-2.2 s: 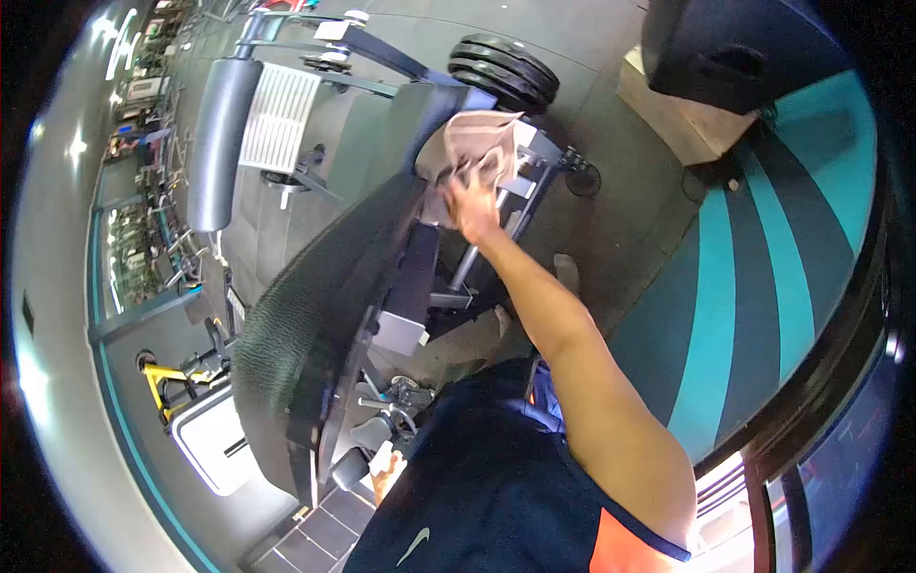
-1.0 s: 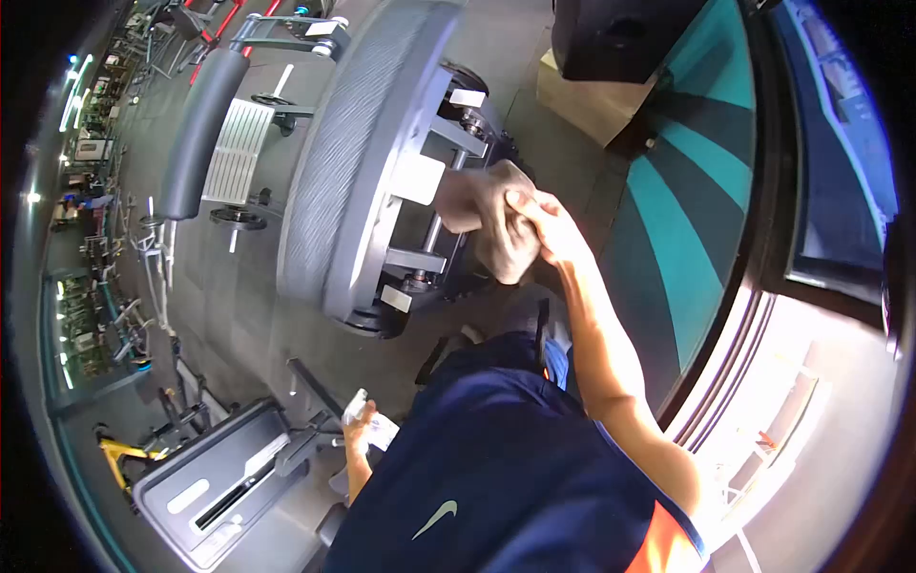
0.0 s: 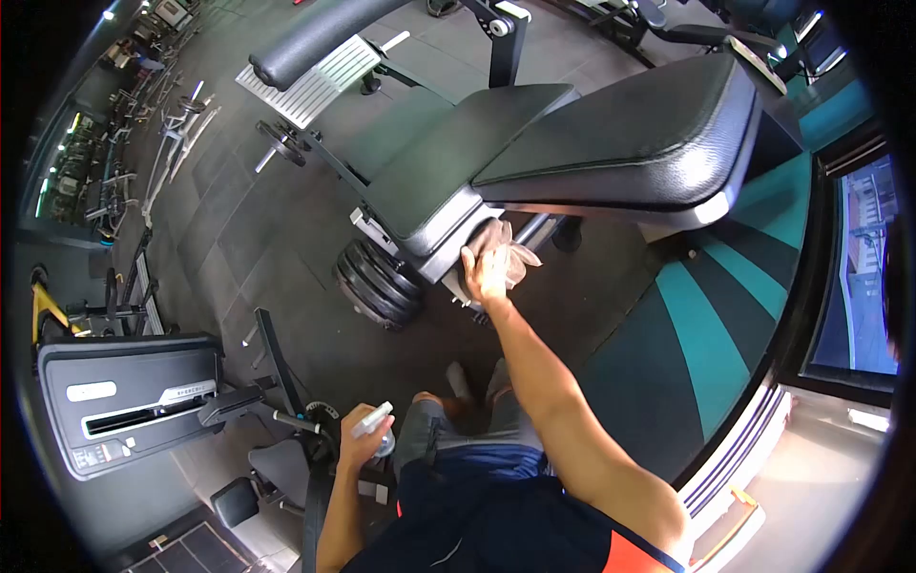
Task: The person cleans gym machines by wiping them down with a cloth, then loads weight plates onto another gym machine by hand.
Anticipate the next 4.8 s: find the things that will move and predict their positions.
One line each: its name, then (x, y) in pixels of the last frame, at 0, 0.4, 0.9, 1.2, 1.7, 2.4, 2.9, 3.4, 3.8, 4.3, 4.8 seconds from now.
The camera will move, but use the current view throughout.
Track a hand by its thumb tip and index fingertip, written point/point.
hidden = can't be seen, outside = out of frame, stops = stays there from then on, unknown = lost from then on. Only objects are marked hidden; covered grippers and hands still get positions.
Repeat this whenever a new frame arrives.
brown cleaning cloth: (497, 255) (505, 231) (497, 252) (513, 269) (513, 249) (538, 153) (551, 210) (513, 243) (533, 203) (599, 230) (577, 141)
small clear spray bottle: (376, 428) (425, 372) (459, 356) (464, 361) (447, 355) (435, 373) (429, 378) (436, 371) (436, 366) (440, 369) (445, 365)
left hand: (392, 420)/(385, 416) (441, 369)/(435, 366) (472, 361)/(469, 356) (475, 363)/(472, 359) (452, 351)/(447, 349) (444, 367)/(440, 366) (439, 373)/(434, 370) (447, 367)/(442, 364) (447, 362)/(442, 358) (450, 367)/(445, 365) (456, 361)/(452, 360)
right hand: (466, 254)/(491, 233) (489, 213)/(508, 201) (483, 266)/(496, 243) (504, 274)/(511, 259) (515, 245)/(522, 233) (562, 135)/(552, 117) (574, 227)/(573, 202) (499, 229)/(500, 219) (509, 190)/(512, 178) (592, 232)/(601, 218) (566, 139)/(588, 130)

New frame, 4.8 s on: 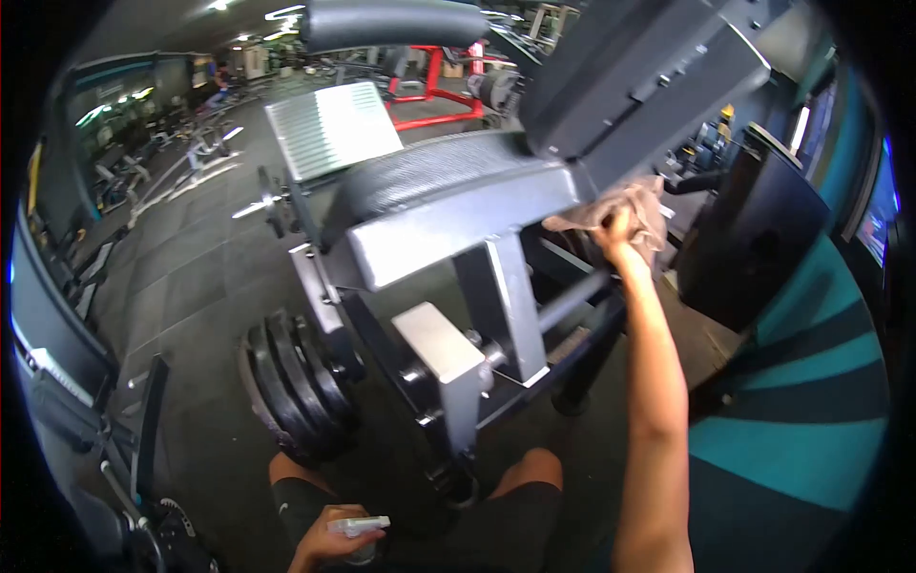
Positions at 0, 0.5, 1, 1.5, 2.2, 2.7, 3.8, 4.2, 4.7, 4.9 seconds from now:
brown cleaning cloth: (624, 212) (628, 202) (629, 204) (636, 276) (521, 269) (528, 329) (477, 348) (460, 409) (481, 449) (448, 427)
right hand: (609, 212)/(639, 194) (606, 202)/(643, 182) (629, 214)/(637, 195) (637, 293)/(638, 277) (512, 254)/(501, 249) (505, 334)/(497, 310) (424, 385)/(438, 330) (418, 425)/(432, 401) (434, 482)/(427, 462) (429, 459)/(444, 424)

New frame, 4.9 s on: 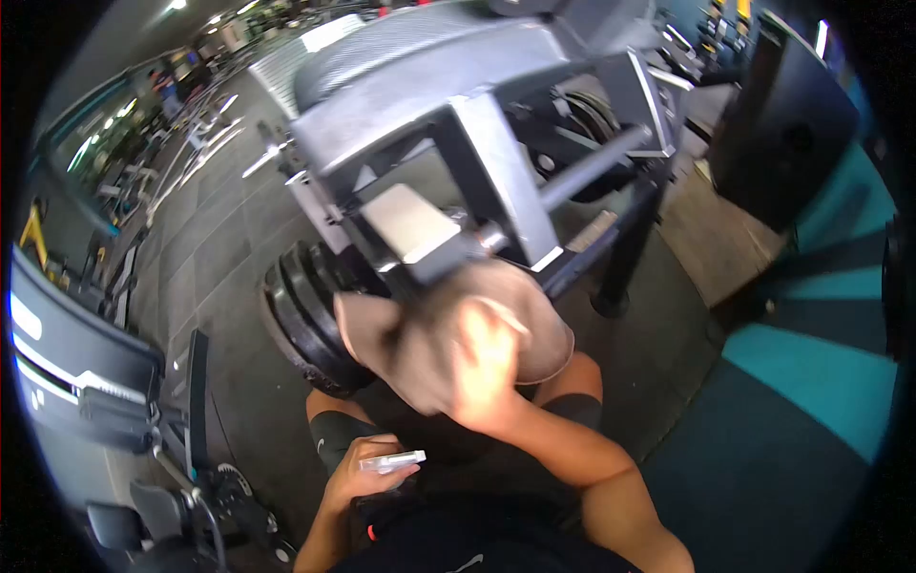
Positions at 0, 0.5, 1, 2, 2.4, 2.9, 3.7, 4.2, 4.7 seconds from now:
brown cleaning cloth: (451, 332) (632, 312) (593, 221) (617, 263) (539, 392) (473, 369) (477, 369) (435, 427) (367, 421)
small clear spray bottle: (389, 467) (392, 469) (391, 472) (364, 480) (364, 475) (411, 414) (419, 413) (411, 411) (411, 411)
left hand: (416, 470)/(407, 464) (414, 470)/(402, 466) (410, 473)/(404, 467) (389, 480)/(381, 473) (389, 477)/(380, 469) (424, 418)/(418, 405) (429, 425)/(416, 406) (426, 456)/(423, 398) (349, 405)/(361, 393)
right hand: (435, 372)/(444, 328) (611, 360)/(603, 306) (563, 242)/(573, 228) (617, 249)/(602, 241) (497, 423)/(501, 398) (456, 374)/(463, 334) (454, 378)/(459, 345) (446, 459)/(439, 430) (386, 430)/(434, 438)

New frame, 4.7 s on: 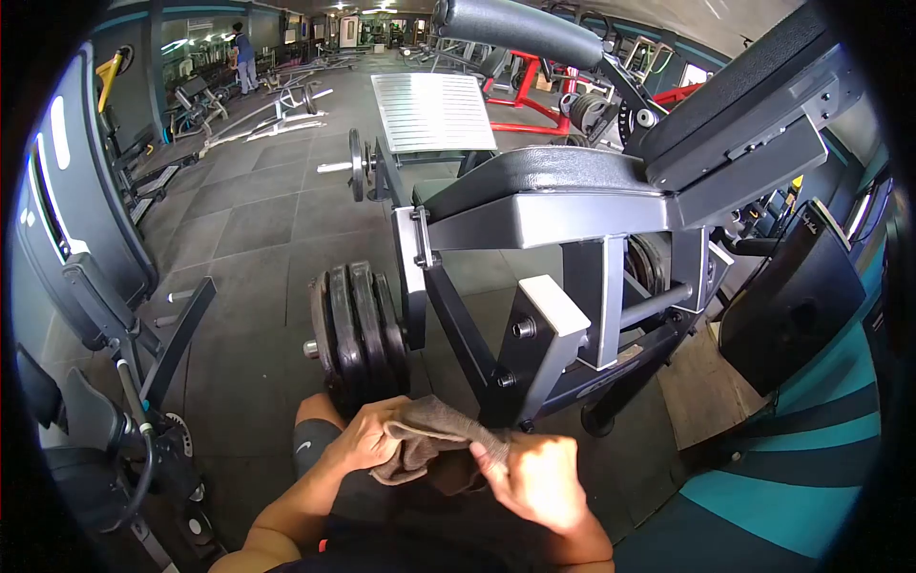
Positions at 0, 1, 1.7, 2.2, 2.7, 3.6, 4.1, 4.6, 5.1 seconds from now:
brown cleaning cloth: (434, 441) (467, 383) (456, 310) (460, 298) (470, 304) (467, 386) (391, 225) (397, 236) (408, 260)
left hand: (406, 424)/(417, 418) (479, 363)/(487, 349) (452, 292)/(442, 275) (469, 282)/(461, 272) (453, 271)/(462, 264) (496, 392)/(488, 370) (408, 196)/(406, 196) (409, 209)/(407, 207) (433, 246)/(429, 234)
right hand: (477, 449)/(506, 465) (515, 297)/(527, 289) (515, 308)/(527, 301) (517, 305)/(527, 311) (568, 306)/(564, 309) (620, 362)/(602, 315) (579, 384)/(598, 333) (570, 367)/(596, 332) (581, 371)/(605, 339)

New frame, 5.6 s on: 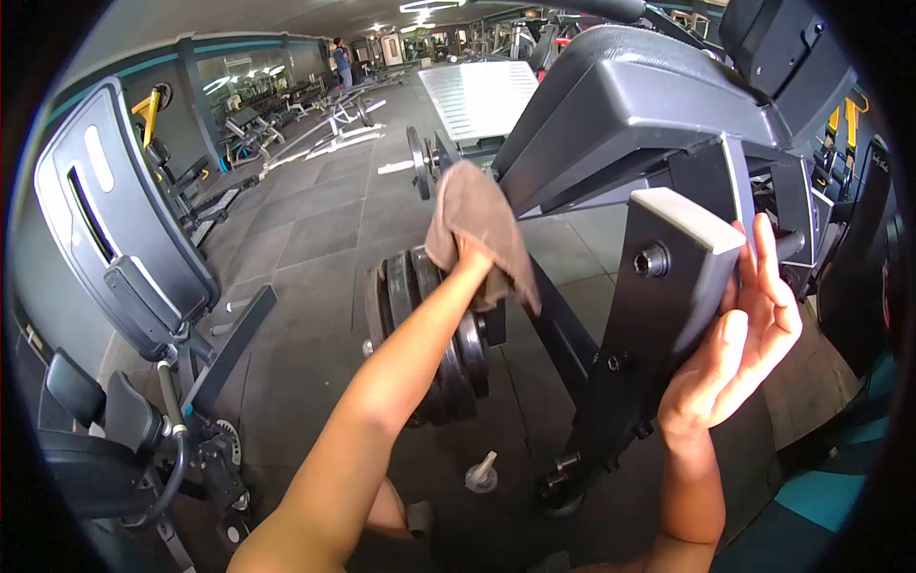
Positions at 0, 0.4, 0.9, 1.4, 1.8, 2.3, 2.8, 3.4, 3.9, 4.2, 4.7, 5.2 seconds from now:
brown cleaning cloth: (477, 229) (490, 271) (506, 212) (553, 172) (477, 222) (509, 310) (514, 370) (537, 395) (627, 465) (635, 458) (551, 457) (677, 417)
left hand: (499, 205)/(487, 191) (514, 251)/(493, 255) (556, 181)/(548, 148) (560, 159)/(554, 140) (521, 227)/(500, 210) (537, 316)/(529, 313) (532, 357)/(532, 347) (516, 393)/(503, 370) (611, 445)/(609, 412) (609, 425)/(588, 413) (581, 370)/(621, 339) (557, 368)/(577, 230)
right hand: (746, 317)/(770, 261) (759, 309)/(775, 252) (753, 316)/(772, 258) (767, 313)/(764, 256) (740, 307)/(759, 252) (765, 294)/(791, 249) (704, 351)/(745, 308) (592, 369)/(584, 372) (729, 401)/(721, 411) (761, 382)/(752, 396) (604, 482)/(615, 433) (755, 352)/(748, 301)

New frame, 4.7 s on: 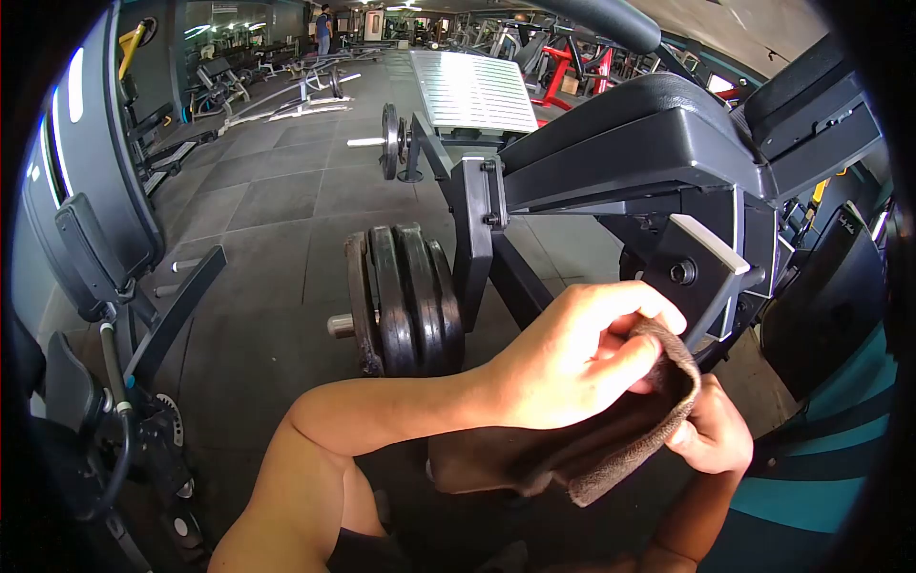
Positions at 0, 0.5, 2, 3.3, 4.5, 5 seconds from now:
brown cleaning cloth: (608, 430) (684, 399) (685, 346) (568, 398) (666, 285) (716, 303)
left hand: (650, 350)/(676, 327) (660, 344)/(663, 239) (589, 315)/(583, 296) (555, 388)/(573, 376) (654, 331)/(662, 284) (691, 353)/(701, 281)
right hand: (657, 445)/(644, 411) (750, 348)/(741, 312) (653, 345)/(709, 294) (740, 330)/(728, 295) (784, 315)/(780, 311) (690, 402)/(711, 388)

